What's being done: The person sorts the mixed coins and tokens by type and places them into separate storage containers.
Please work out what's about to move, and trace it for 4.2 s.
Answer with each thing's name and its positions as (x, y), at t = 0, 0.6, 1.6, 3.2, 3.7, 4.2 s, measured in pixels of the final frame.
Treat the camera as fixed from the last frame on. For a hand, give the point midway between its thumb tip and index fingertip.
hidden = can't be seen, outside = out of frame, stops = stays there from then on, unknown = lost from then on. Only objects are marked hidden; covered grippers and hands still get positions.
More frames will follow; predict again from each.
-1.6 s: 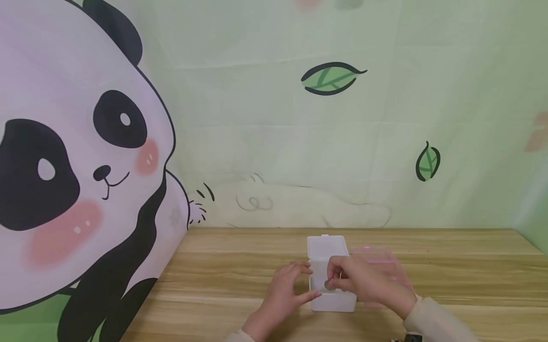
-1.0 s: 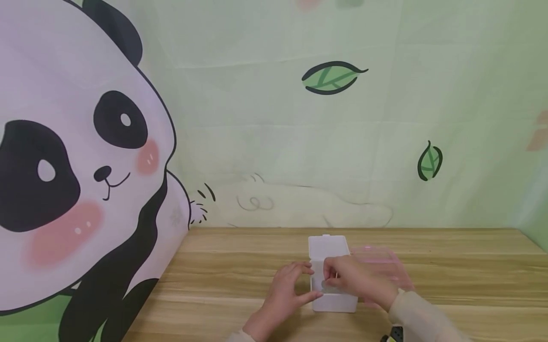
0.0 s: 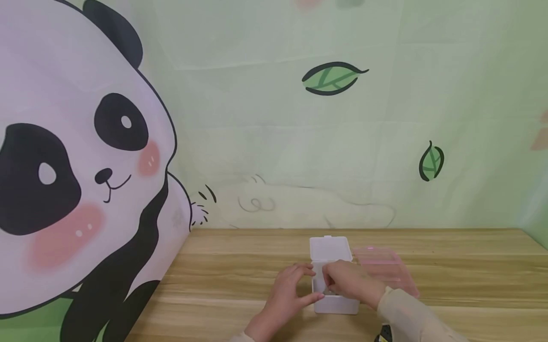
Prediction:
right hand: (323, 278) (323, 276) (321, 274) (305, 341) unknown

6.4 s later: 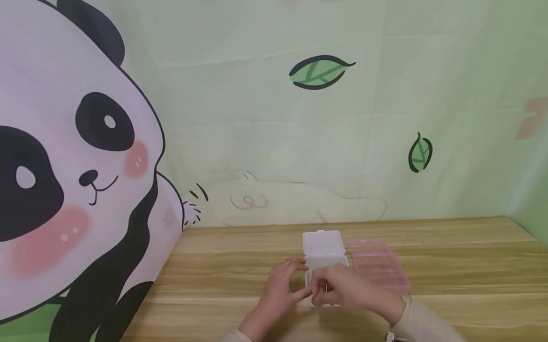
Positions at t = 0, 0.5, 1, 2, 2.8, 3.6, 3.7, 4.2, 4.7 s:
silver coin: (314, 300) (321, 280) (319, 275) (323, 282) (318, 281) stops
left hand: (305, 270) (306, 270) (306, 270) (306, 270) (305, 270) (303, 271) (304, 270) (325, 283) (348, 308)
right hand: (310, 288) (314, 270) (314, 265) (317, 270) (314, 269) (332, 262) (337, 260) (355, 258) (366, 260)

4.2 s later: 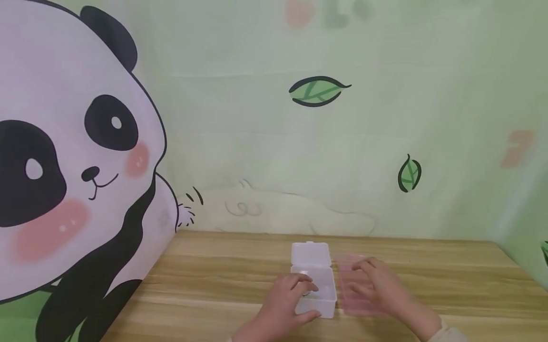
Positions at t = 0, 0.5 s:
left hand: (311, 292) (332, 317)

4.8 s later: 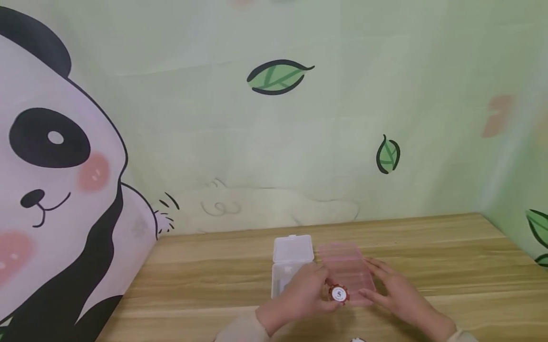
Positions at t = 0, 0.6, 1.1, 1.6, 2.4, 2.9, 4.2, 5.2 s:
red poker chip marked 5: (339, 294) (341, 278) (339, 282) stops
left hand: (329, 286) (331, 270) (331, 271) (329, 267) (335, 283) (345, 308) (352, 330) (350, 331)

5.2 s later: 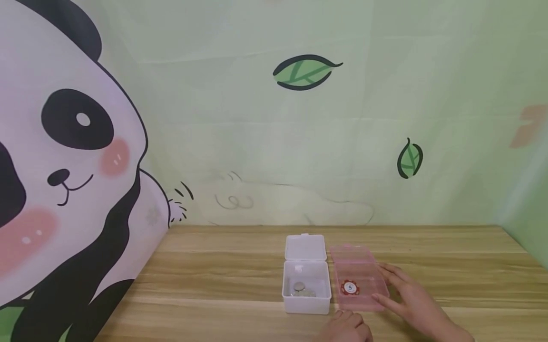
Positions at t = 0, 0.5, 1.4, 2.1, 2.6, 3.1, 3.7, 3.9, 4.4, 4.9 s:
white poker chip marked 100: hidden (370, 341) (358, 314) (353, 294) (356, 281) (363, 282) (363, 293) stops
left hand: (362, 335) (359, 330) (349, 302) (344, 284) (347, 273) (354, 276) (352, 274) (350, 273) (343, 272) (349, 284)

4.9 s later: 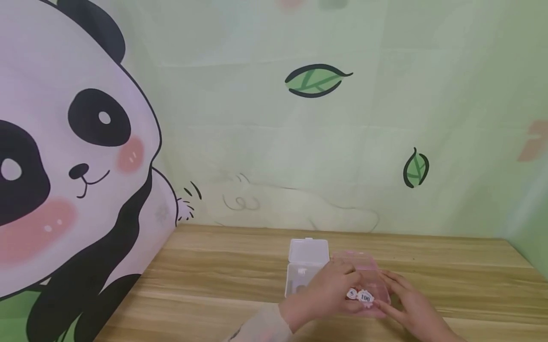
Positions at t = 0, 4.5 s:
left hand: (353, 287) outside

